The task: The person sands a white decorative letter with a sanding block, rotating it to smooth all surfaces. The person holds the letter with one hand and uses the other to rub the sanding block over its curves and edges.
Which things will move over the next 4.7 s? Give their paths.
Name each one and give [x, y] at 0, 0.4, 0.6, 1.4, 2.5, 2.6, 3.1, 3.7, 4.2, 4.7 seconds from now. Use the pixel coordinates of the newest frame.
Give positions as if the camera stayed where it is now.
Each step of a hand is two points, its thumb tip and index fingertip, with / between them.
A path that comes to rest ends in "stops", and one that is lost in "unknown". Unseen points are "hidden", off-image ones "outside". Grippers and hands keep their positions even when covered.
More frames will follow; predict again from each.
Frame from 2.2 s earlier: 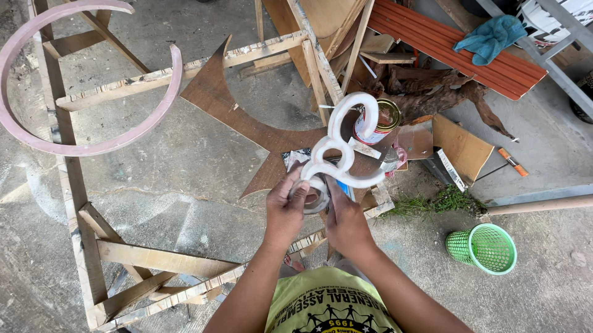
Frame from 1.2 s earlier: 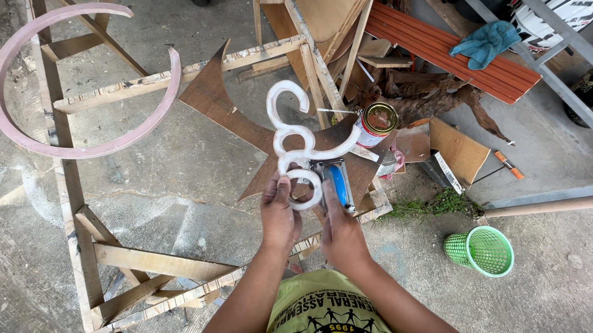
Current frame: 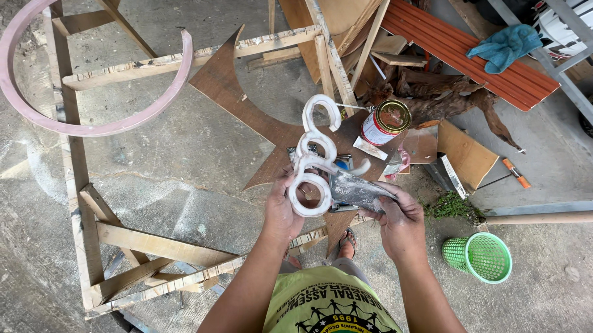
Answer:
white cursive letter cutout: [317, 155] [324, 166] [327, 167] [347, 169] [327, 234] [339, 233] [330, 236] [333, 239] [335, 236] [341, 238]
gray folded sandpaper: [359, 193] [339, 201] [342, 206] [337, 206] [349, 204] [352, 196] [352, 206] [352, 200] [351, 196] [343, 193]
left hand: [293, 177]/[298, 168] [309, 174]/[315, 175] [321, 183]/[319, 177] [361, 212]/[351, 177] [366, 240]/[355, 192] [372, 225]/[358, 199] [369, 241]/[361, 192] [372, 232]/[355, 196] [372, 226]/[356, 195] [376, 207]/[352, 193]
right hand: [381, 198]/[377, 185] [357, 203]/[348, 194] [342, 207]/[340, 198] [346, 214]/[348, 205] [346, 207]/[357, 215] [367, 198]/[376, 201] [352, 200]/[366, 210] [355, 197]/[368, 208] [353, 193]/[364, 201] [354, 191]/[360, 173]

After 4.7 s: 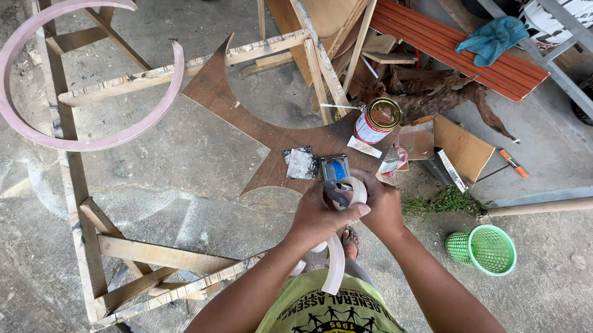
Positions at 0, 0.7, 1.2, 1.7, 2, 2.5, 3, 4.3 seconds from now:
white cursive letter cutout: [335, 239] [331, 238] [318, 244] [403, 206] [386, 226] [371, 178] [340, 161] [371, 175]
gray folded sandpaper: [336, 194] [336, 195] [333, 184] [349, 175] [341, 210] [334, 200] [327, 196] [334, 203]
left hand: [366, 206]/[344, 194] [364, 215]/[341, 192] [359, 178]/[331, 188] [347, 232]/[368, 162] [339, 235]/[363, 179] [354, 232]/[353, 180] [350, 202]/[342, 195] [355, 223]/[351, 187]
right hand: [347, 192]/[352, 174] [346, 190]/[357, 179] [349, 179]/[348, 168] [363, 178]/[362, 167] [357, 195]/[363, 190] [349, 200]/[362, 203] [347, 196]/[352, 201] [343, 209]/[352, 214]

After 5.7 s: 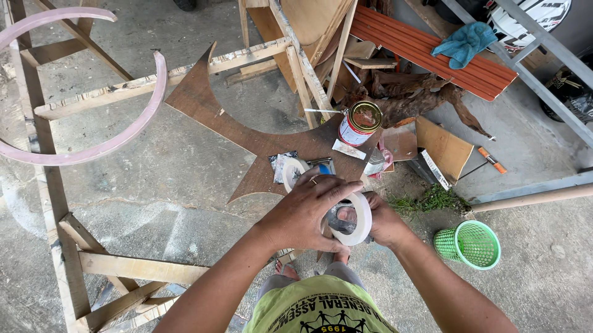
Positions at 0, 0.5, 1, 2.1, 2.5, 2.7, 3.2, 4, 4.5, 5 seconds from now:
white cursive letter cutout: [332, 203] [331, 235] [328, 228] [327, 239] [315, 242] [315, 246] [299, 248] [386, 310] outside outside
gray folded sandpaper: [341, 218] [332, 209] [328, 202] [331, 195] [328, 194] [322, 191] [297, 184] [357, 230] [340, 254] [330, 286]
left hand: [348, 255]/[362, 183] [347, 241]/[344, 192] [340, 238]/[341, 186] [355, 224]/[340, 195] [355, 219]/[338, 200] [347, 200]/[333, 194] [309, 193]/[296, 203] [397, 275]/[360, 260] [406, 318]/[352, 295] [381, 310]/[346, 310]
right hand: [337, 207]/[337, 205] [331, 206]/[336, 208] [335, 200]/[346, 206] [333, 192]/[347, 200] [340, 191]/[352, 195] [336, 189]/[345, 199] [309, 192]/[326, 193] [359, 229]/[360, 228] [343, 261]/[333, 258] [333, 285]/[327, 280]

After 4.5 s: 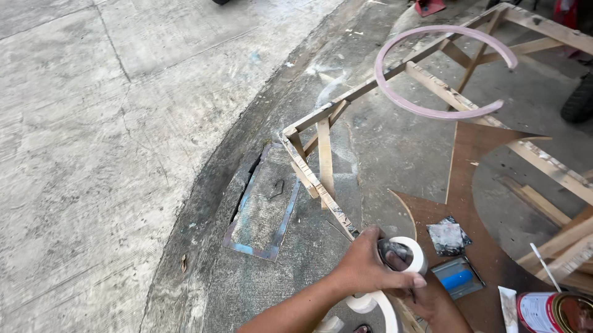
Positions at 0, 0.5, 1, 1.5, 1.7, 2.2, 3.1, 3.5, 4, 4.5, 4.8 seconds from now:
white cursive letter cutout: [374, 296] [368, 314] [355, 292] [384, 265] [392, 256] [402, 229] [400, 200] [399, 195] [405, 187] [423, 182] [429, 197]
gray folded sandpaper: [394, 253] [369, 250] [348, 232] [392, 215] [391, 213] [395, 194] [428, 165] [410, 161] [411, 159] [430, 173] [436, 180]
left hand: [420, 280]/[390, 249] [403, 271]/[375, 252] [369, 237]/[347, 251] [395, 211]/[403, 221] [425, 222]/[392, 215] [429, 194]/[404, 194] [420, 160]/[413, 176] [435, 169]/[412, 163] [434, 177]/[413, 153] [457, 184]/[443, 151] [469, 194]/[460, 153]
right hand: [391, 258]/[385, 251] [373, 250]/[372, 246] [371, 234]/[374, 242] [401, 216]/[400, 215] [419, 226]/[388, 213] [401, 198]/[393, 203] [435, 159]/[433, 165] [423, 163]/[425, 171] [431, 156]/[431, 165] [446, 171]/[447, 170] [441, 179]/[446, 178]

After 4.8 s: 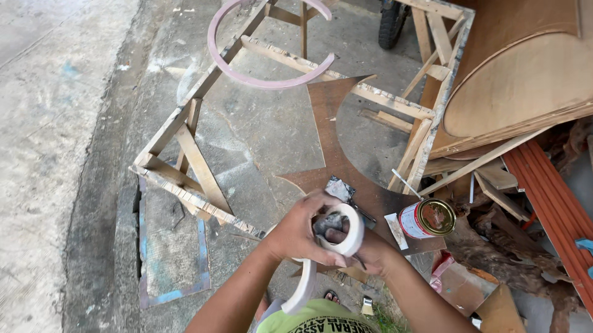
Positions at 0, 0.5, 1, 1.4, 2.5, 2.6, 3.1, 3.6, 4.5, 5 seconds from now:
white cursive letter cutout: [315, 257] [344, 183] [331, 186] [353, 204] [284, 164] [307, 163] [320, 170] [327, 179] [330, 185] [327, 181]
gray folded sandpaper: [331, 227] [347, 211] [313, 235] [320, 231] [308, 219] [316, 212] [303, 216] stops
left hand: [343, 265]/[342, 205] [336, 254]/[295, 197] [341, 252]/[321, 231] [339, 264]/[310, 211] [295, 224]/[304, 200] [309, 230]/[309, 200] [325, 228]/[312, 213] [322, 234]/[302, 205] [331, 239]/[310, 216] [329, 230]/[310, 217]
right hand: [335, 225]/[342, 222] [341, 211]/[340, 197] [324, 229]/[320, 211] [331, 223]/[334, 212] [315, 215]/[299, 216] [315, 215]/[309, 211] [310, 215]/[325, 210] [299, 220]/[314, 218] [318, 220]/[322, 222] [311, 223]/[312, 227]

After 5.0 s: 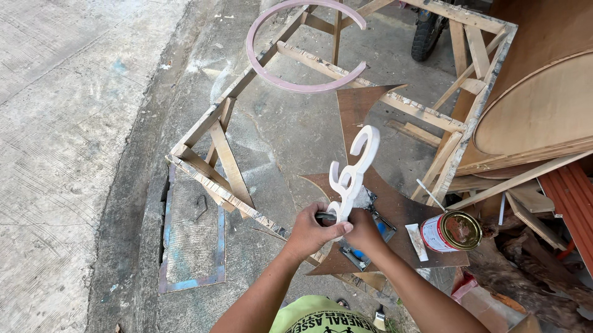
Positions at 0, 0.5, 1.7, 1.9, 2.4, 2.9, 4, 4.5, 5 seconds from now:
white cursive letter cutout: [351, 180] [341, 187] [370, 196] [385, 213] [375, 207] [340, 196] [289, 204] [307, 201] [324, 194]
gray folded sandpaper: [325, 217] [324, 218] [339, 228] [343, 226] [337, 232] [357, 231] [383, 225] [382, 213] [378, 223]
left hand: [350, 228]/[332, 215] [348, 214]/[336, 219] [360, 250]/[347, 223] [359, 254]/[350, 211] [355, 257]/[345, 226] [344, 228]/[333, 234] [318, 233]/[322, 202] [334, 207]/[343, 211] [345, 204]/[341, 206]
right hand: [332, 221]/[333, 225] [341, 218]/[345, 222] [344, 242]/[345, 250] [346, 246]/[345, 251] [345, 235]/[358, 238] [362, 231]/[364, 228] [378, 227]/[381, 228] [379, 212]/[375, 214] [365, 234]/[378, 204]

